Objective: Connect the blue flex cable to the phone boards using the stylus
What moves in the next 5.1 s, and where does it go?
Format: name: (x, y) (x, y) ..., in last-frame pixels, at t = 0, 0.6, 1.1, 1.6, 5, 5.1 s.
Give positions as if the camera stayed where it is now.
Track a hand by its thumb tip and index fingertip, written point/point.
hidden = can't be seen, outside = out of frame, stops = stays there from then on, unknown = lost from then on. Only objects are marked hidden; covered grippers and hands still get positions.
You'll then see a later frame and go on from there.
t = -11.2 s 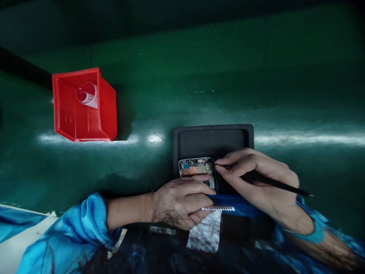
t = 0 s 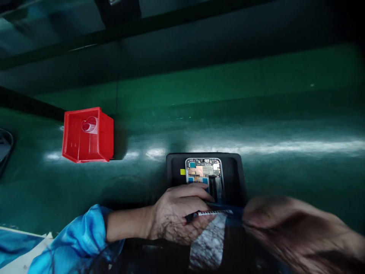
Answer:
black stylus: hidden (280, 171) (278, 171) (276, 175) (310, 247) (310, 244)
right hand: (259, 214)/(257, 190) (228, 163)/(243, 170) (226, 161)/(240, 169) (226, 164)/(240, 173) (257, 226)/(269, 252) (258, 223)/(270, 248)

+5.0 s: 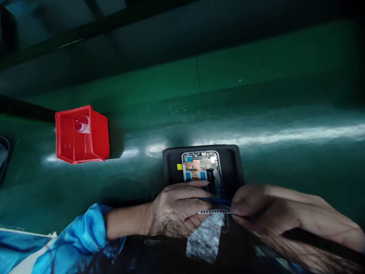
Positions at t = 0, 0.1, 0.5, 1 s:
black stylus: (308, 238) (308, 235) (307, 183) (287, 174)
right hand: (253, 219)/(266, 244) (254, 216)/(267, 240) (237, 175)/(263, 188) (230, 165)/(248, 177)

